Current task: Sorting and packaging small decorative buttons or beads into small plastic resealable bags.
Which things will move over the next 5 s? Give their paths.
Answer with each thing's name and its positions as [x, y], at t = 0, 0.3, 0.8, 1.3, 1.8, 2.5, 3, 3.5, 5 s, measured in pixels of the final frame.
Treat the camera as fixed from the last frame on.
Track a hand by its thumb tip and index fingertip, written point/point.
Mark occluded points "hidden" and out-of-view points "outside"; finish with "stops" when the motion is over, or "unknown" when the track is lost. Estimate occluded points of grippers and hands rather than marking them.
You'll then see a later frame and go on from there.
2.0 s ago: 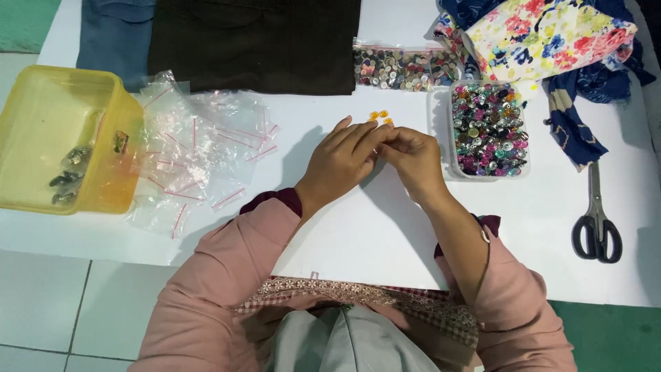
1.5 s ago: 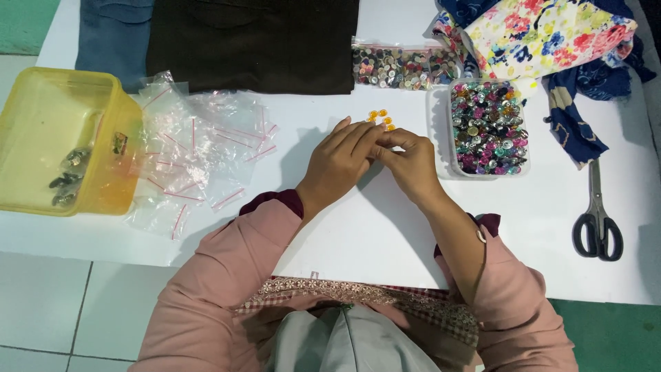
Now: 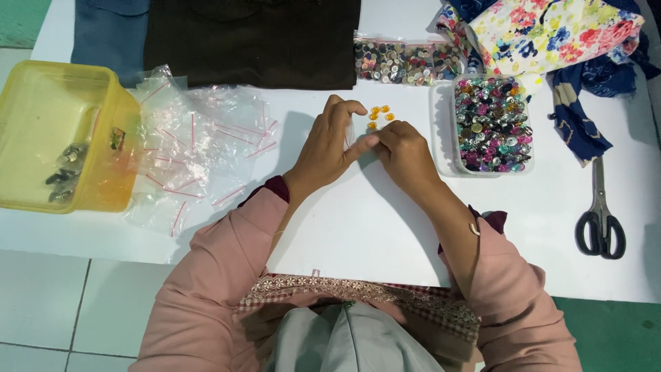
small clear zip bag: [348, 132] [349, 130] [359, 152] [355, 146] [354, 138] [303, 98] [315, 106] [311, 104] hidden
orange button: hidden [387, 126] [367, 131] [347, 136] [334, 145] [307, 163] [307, 163] hidden hidden
left hand: [375, 139]/[361, 116] [375, 135]/[361, 112] [378, 149]/[366, 120] [376, 145]/[358, 114] [371, 133]/[357, 108] [318, 98]/[312, 68] [340, 109]/[322, 76] [336, 104]/[306, 73] [379, 140]/[379, 116]
right hand: [377, 142]/[373, 137] [388, 128]/[386, 118] [363, 145]/[364, 140] [350, 160]/[363, 150] [380, 133]/[372, 121] [358, 154]/[350, 137] [328, 159]/[327, 160] [319, 190]/[309, 195] [382, 132]/[378, 126]

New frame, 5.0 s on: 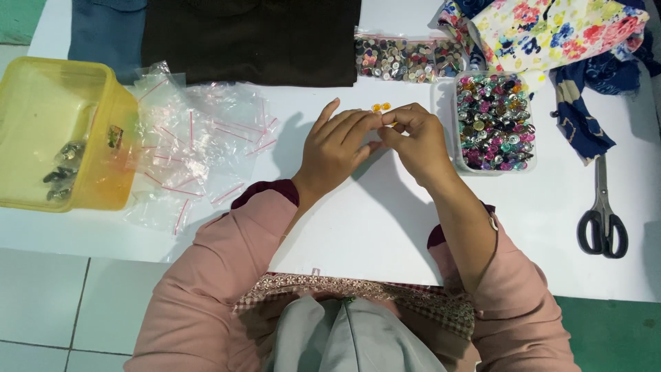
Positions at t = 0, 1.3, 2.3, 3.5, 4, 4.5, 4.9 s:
small clear zip bag: hidden [358, 120] [358, 134] [361, 128] [359, 126] [349, 123] [353, 121]
left hand: [380, 136]/[379, 113] [370, 130]/[361, 86] [380, 142]/[368, 89] [375, 139]/[363, 87] [373, 136]/[359, 83] [365, 127]/[349, 77] [367, 131]/[352, 78]
right hand: [382, 129]/[378, 122] [388, 127]/[387, 119] [371, 117]/[378, 109] [382, 105]/[386, 92] [391, 103]/[383, 87] [379, 120]/[371, 115] [385, 105]/[381, 96]

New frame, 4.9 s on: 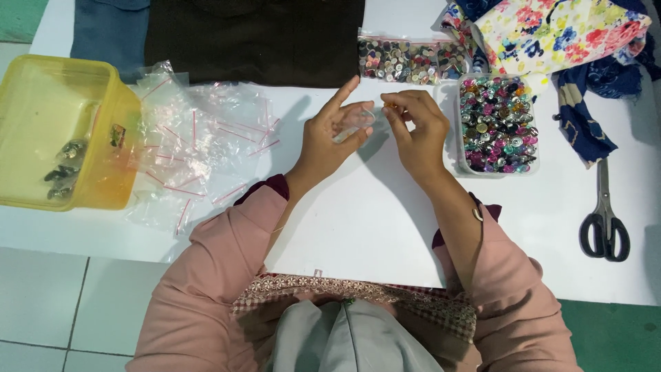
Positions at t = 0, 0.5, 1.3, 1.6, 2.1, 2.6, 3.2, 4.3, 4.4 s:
small clear zip bag: [354, 122] [356, 128] [317, 181] [202, 190] [50, 165] [78, 181] [88, 176] hidden hidden
left hand: [369, 132]/[354, 80] [366, 135]/[364, 84] [312, 190]/[312, 168] [185, 188]/[172, 163] outside [16, 175]/outside outside [33, 165]/[22, 186] [47, 153]/[38, 178]
right hand: [386, 107]/[383, 97] [370, 120]/[364, 112] [319, 182]/[312, 115] [202, 191]/[189, 161] [52, 141]/[7, 138] [71, 157]/[53, 145] [75, 165]/[60, 169] [55, 150]/[62, 166] [78, 149]/[100, 157]

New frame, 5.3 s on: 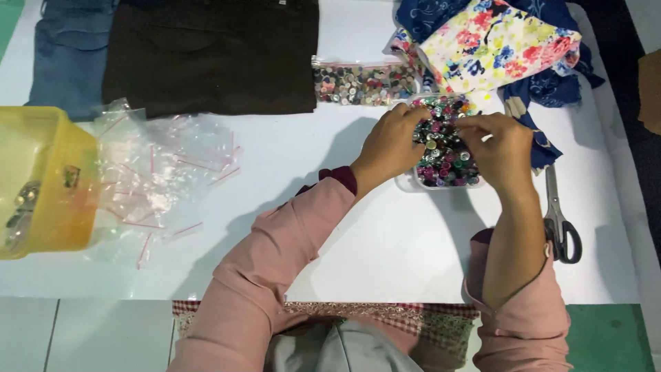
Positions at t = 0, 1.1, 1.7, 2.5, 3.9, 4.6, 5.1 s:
left hand: [418, 144]/[427, 116] [435, 134]/[440, 120] [439, 129]/[441, 120] [337, 149]/[344, 145] [425, 176]/[432, 170] [428, 173]/[428, 171] [441, 173]/[451, 154]
right hand: [465, 132]/[458, 122] [455, 164]/[454, 153] [450, 160]/[451, 150] [362, 159]/[357, 159] [453, 169]/[451, 166] [450, 173]/[451, 162] [442, 167]/[449, 162]

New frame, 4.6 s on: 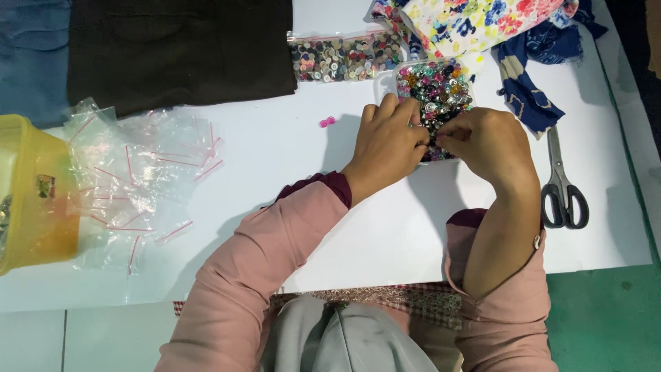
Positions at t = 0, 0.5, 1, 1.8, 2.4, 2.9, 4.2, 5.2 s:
pink button: hidden hidden [411, 129] [347, 127] [324, 133] [319, 131] [331, 126] [331, 126]
left hand: [419, 146]/[420, 144] [433, 145]/[443, 123] [413, 134]/[419, 127] [347, 131]/[352, 124] [324, 139]/[328, 130] [321, 137]/[321, 127] [338, 125]/[335, 111] [425, 93]/[433, 89]
right hand: [444, 144]/[444, 132] [434, 139]/[441, 132] [427, 154]/[429, 144] [429, 151]/[427, 142] [428, 151]/[427, 142] [424, 116]/[428, 109] [444, 87]/[437, 81] [445, 99]/[445, 84]

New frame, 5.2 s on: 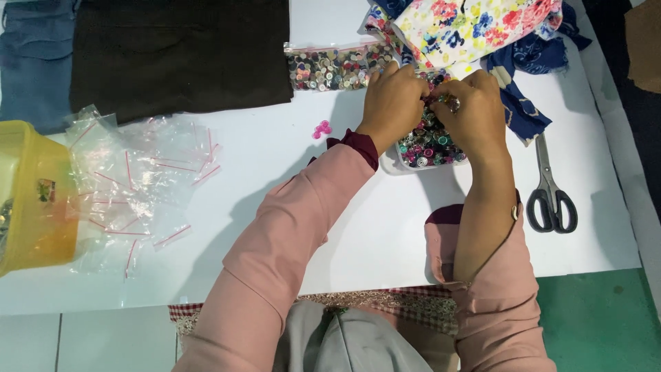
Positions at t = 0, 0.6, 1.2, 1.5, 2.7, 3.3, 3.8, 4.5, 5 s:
pink button: hidden [409, 95] [380, 119] [319, 134] hidden hidden hidden hidden hidden
pink button: hidden hidden hidden hidden hidden [395, 79] [392, 82] [332, 88] hidden
left hand: [417, 98]/[425, 94] [409, 97]/[400, 98] [378, 120]/[371, 116] [317, 138]/[313, 133] [362, 121]/[364, 115] [389, 83]/[398, 74] [389, 84]/[391, 80] [327, 91]/[330, 89] [312, 149]/[313, 143]
right hand: [436, 104]/[436, 89] [431, 86]/[431, 70] [423, 81]/[428, 77] [345, 132]/[345, 127] [433, 78]/[423, 70] [421, 88]/[416, 77] [423, 89]/[417, 83] [363, 99]/[365, 95] [336, 141]/[332, 137]

